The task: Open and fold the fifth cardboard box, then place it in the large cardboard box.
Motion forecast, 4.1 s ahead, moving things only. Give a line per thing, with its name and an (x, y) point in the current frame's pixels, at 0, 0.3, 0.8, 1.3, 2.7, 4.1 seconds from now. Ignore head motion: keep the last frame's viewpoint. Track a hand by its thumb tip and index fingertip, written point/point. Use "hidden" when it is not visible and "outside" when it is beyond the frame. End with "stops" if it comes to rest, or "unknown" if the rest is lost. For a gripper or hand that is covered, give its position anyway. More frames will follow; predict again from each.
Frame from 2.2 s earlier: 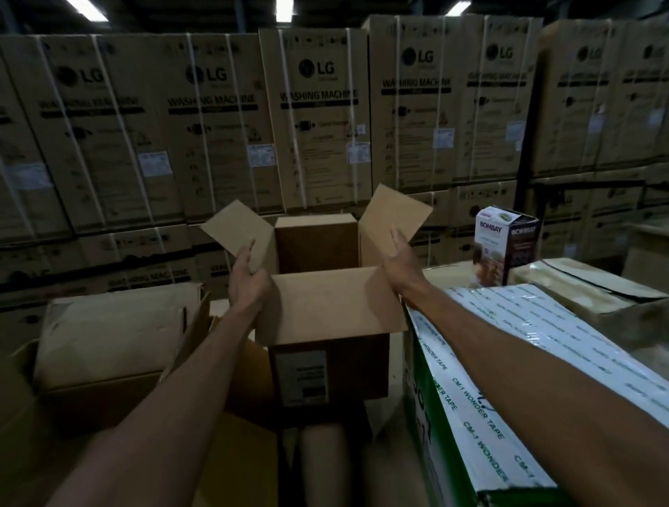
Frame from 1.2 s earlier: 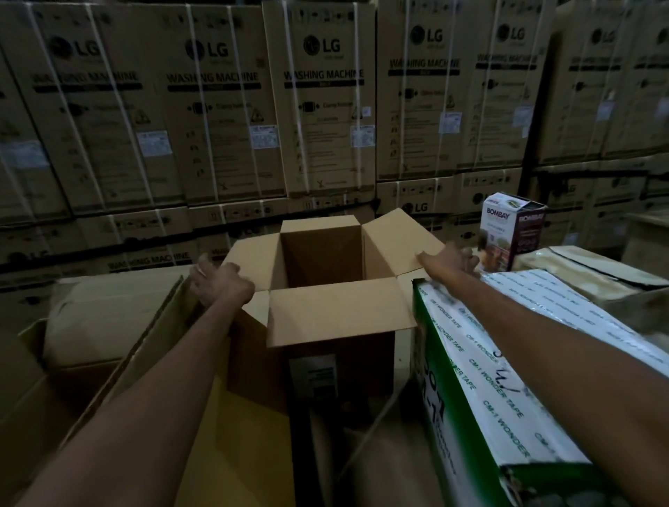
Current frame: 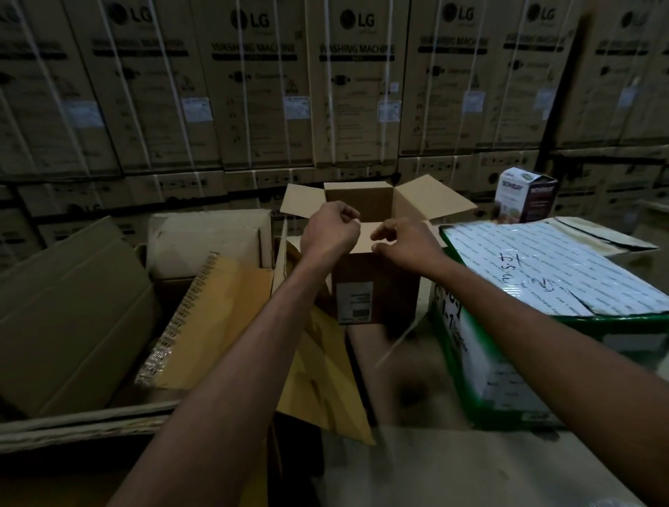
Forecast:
green and white CM-1 tape box: (533, 314) (533, 314) (515, 326) (553, 344) (98, 125) (165, 177)
left hand: (357, 216)/(358, 209) (424, 242)/(421, 232) (542, 296)/(492, 278) (591, 302)/(552, 286) outside outside
right hand: (373, 244)/(371, 232) (440, 242)/(438, 237) (610, 284)/(627, 276) outside (44, 80)/(144, 92) (135, 158)/(177, 159)

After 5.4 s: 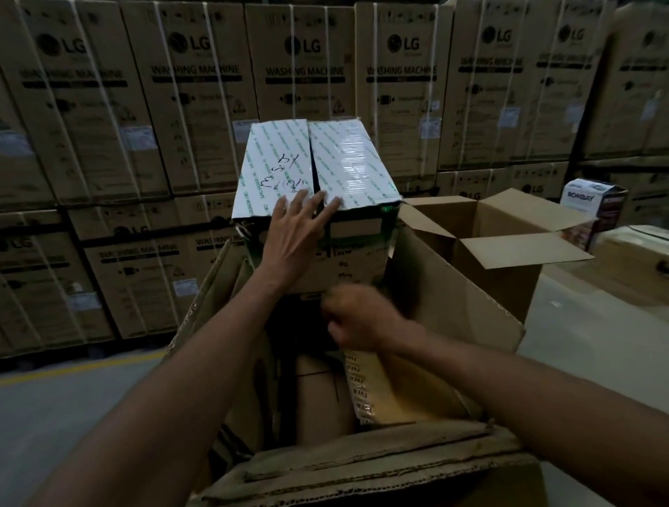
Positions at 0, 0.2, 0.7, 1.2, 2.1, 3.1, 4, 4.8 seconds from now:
green and white CM-1 tape box: (317, 204) (311, 203) (286, 197) (300, 205) (319, 207) (343, 327) (339, 345) (336, 344)
large brown carton with frayed flaps: (334, 382) (343, 380) (336, 369) (336, 370) (351, 435) stops
left hand: (312, 227)/(332, 194) (303, 205)/(320, 170) (267, 167)/(276, 133) (295, 198)/(309, 166) (279, 179)/(261, 178) (297, 278)/(275, 275) (305, 324)/(271, 313) (161, 323)/(172, 305)
right hand: (330, 321)/(331, 316) (349, 389)/(355, 376) (401, 328)/(402, 326) (430, 317)/(418, 307) (387, 213)/(360, 222) (430, 272)/(393, 284) (362, 301)/(377, 275) (226, 340)/(213, 323)

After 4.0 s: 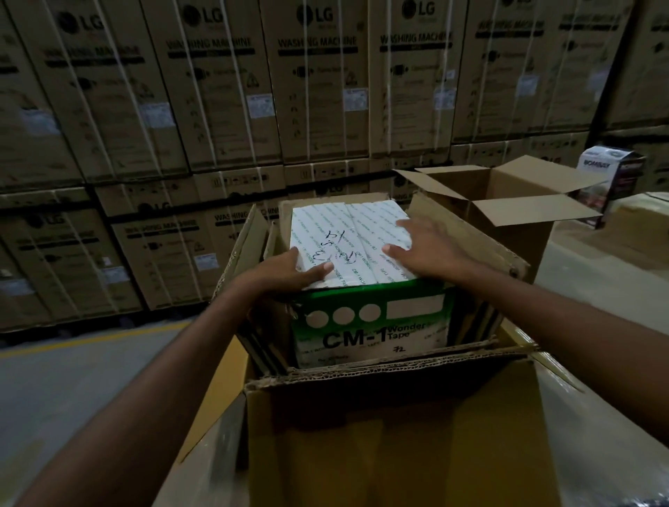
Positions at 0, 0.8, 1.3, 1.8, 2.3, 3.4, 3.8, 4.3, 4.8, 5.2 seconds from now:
green and white CM-1 tape box: (361, 287) (358, 286) (360, 283) (363, 280) (359, 281) (360, 278) (354, 281) (352, 283) (354, 285) (349, 259)
left hand: (334, 262)/(300, 261) (211, 262)/(218, 250) (371, 253)/(378, 258) (477, 274)/(490, 263) (351, 270)/(333, 294) (357, 257)/(349, 263) (332, 285)/(324, 259) (314, 217)/(309, 194) (307, 214)/(308, 203) (334, 220)/(331, 211)
right hand: (382, 246)/(394, 226) (267, 275)/(254, 264) (374, 245)/(370, 226) (489, 242)/(493, 233) (375, 266)/(383, 285) (391, 247)/(380, 248) (369, 273)/(360, 247) (366, 220)/(356, 190) (371, 222)/(360, 195) (397, 229)/(387, 212)

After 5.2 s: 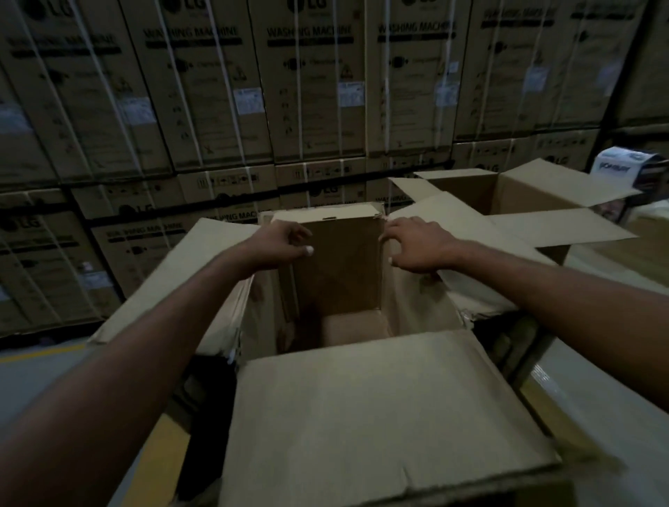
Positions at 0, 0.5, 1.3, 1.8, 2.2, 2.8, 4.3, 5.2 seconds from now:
plain brown box with white label: (512, 214) (512, 214) (497, 246) (479, 250) (472, 250) (476, 249) outside outside
left hand: (312, 249)/(310, 235) (455, 245)/(451, 232) (591, 213)/(569, 190) (534, 209)/(494, 197) (500, 204)/(479, 201) (503, 208)/(459, 225) outside unknown
right hand: (390, 258)/(378, 235) (493, 237)/(480, 230) (616, 227)/(606, 201) (576, 227)/(574, 185) (571, 205)/(566, 218) (590, 204)/(602, 227) outside outside

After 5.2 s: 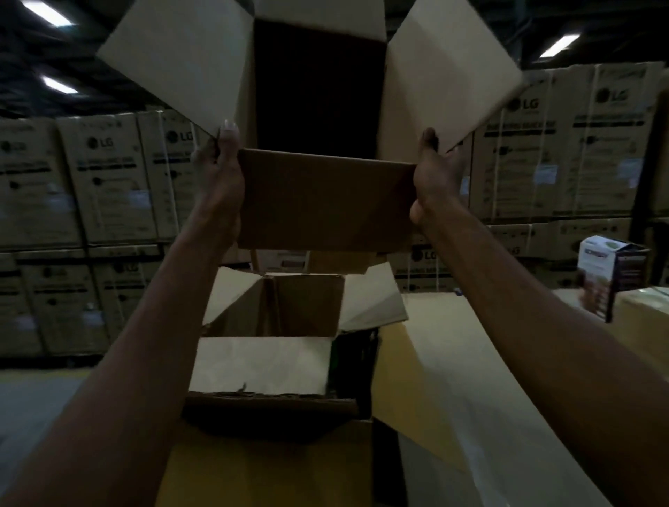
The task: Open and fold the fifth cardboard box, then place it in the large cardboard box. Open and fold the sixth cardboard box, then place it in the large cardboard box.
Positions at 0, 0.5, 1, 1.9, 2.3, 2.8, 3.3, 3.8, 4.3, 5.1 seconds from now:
plain brown box with white label: (324, 157) (247, 232) (273, 272) (276, 316) (297, 310) stops
small worn box with tape marks: (646, 326) (646, 326) (646, 326) (646, 326) (646, 326) (646, 326) (646, 326) (646, 326) (646, 326) outside
left hand: (232, 123)/(245, 154) (166, 176)/(183, 188) (210, 222)/(213, 228) (208, 290)/(198, 295) (204, 284)/(198, 262) (378, 324)/(376, 310) (613, 418)/(613, 396) outside outside outside
right hand: (425, 134)/(425, 141) (335, 195)/(335, 206) (337, 232)/(344, 237) (345, 296)/(375, 298) (351, 298)/(351, 282) (415, 335)/(414, 324) (664, 422)/(651, 406) outside outside outside

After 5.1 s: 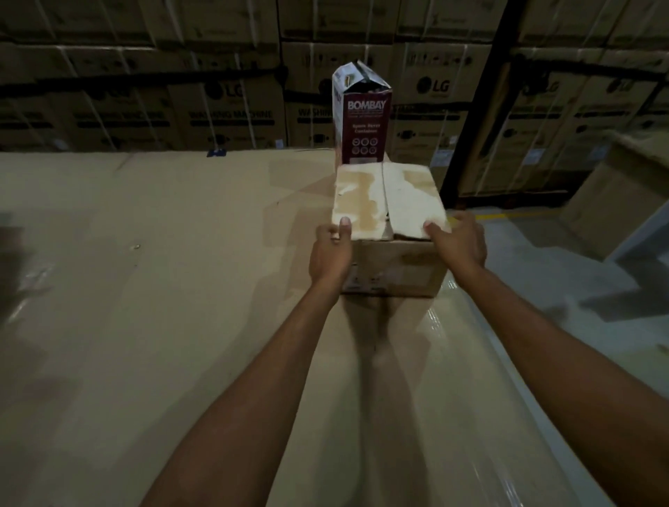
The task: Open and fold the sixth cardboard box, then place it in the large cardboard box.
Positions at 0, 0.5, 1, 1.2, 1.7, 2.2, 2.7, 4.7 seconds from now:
small worn box with tape marks: (390, 228) (294, 279) (55, 283) outside hidden hidden hidden hidden
left hand: (346, 224)/(331, 230) (176, 314)/(174, 300) outside unknown
right hand: (427, 224)/(446, 225) (321, 282)/(341, 272) outside/(64, 340) outside unknown

